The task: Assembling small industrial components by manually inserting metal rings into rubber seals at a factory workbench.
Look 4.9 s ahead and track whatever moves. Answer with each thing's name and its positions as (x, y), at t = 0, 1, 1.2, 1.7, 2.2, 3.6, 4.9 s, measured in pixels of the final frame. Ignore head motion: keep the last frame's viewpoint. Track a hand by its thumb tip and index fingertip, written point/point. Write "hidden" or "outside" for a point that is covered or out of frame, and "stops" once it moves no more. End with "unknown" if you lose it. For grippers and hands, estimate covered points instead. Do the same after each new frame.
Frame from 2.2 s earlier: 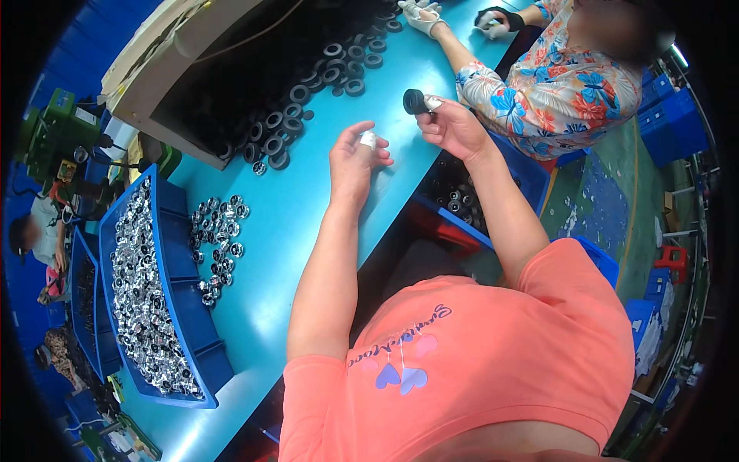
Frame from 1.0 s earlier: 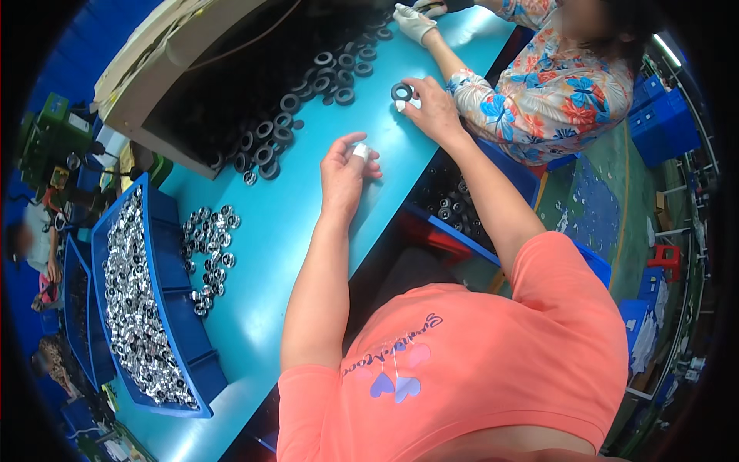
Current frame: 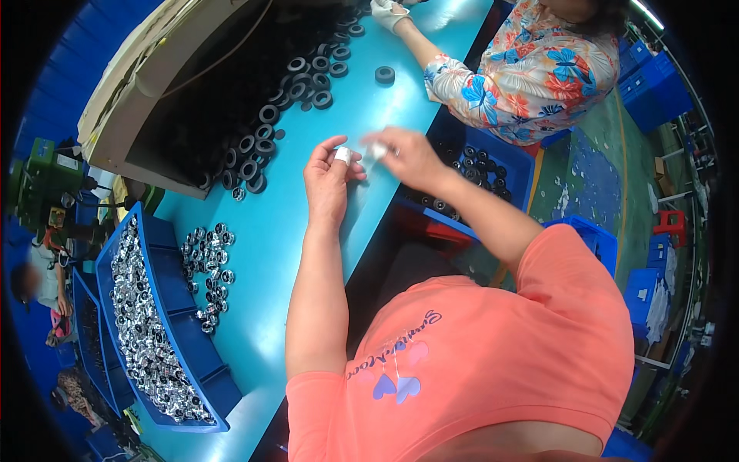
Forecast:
black rubber ring seal: (385, 75) (383, 55) (384, 53) (378, 75) (378, 75) (363, 93) (322, 250)
left hand: (345, 152)/(346, 140) (349, 153)/(349, 140) (349, 153)/(349, 140) (350, 153)/(350, 141) (352, 154)/(352, 142) (343, 151)/(340, 136) (200, 429)/(198, 433)
right hand: (382, 147)/(369, 136) (392, 67)/(378, 53) (394, 63)/(379, 53) (393, 131)/(378, 116) (386, 139)/(376, 135) (370, 109)/(363, 80) (316, 257)/(306, 256)

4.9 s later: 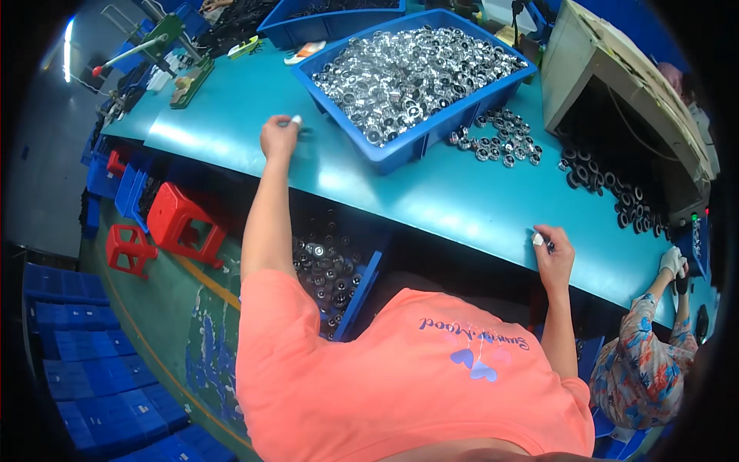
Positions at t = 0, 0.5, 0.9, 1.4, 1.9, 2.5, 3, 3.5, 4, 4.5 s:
black rubber ring seal: (548, 244) (548, 245) (590, 212) (567, 160) (530, 141) (530, 139) (538, 147) (539, 147) (538, 150) (530, 139)
left hand: (295, 123)/(284, 121) (291, 133)/(286, 123) (379, 177)/(377, 166) (537, 169)/(540, 164) (517, 126)/(532, 129) (521, 129)/(530, 125) (535, 162)/(530, 140) (532, 159)/(534, 149) (531, 160)/(530, 155) (518, 141)/(527, 135)
right hand: (541, 240)/(541, 231) (541, 241)/(540, 232) (580, 207)/(582, 196) (562, 176)/(572, 159) (562, 147)/(558, 132) (558, 153)/(548, 141) (545, 152)/(533, 147) (546, 153)/(538, 150) (542, 152)/(535, 156) (561, 148)/(557, 132)

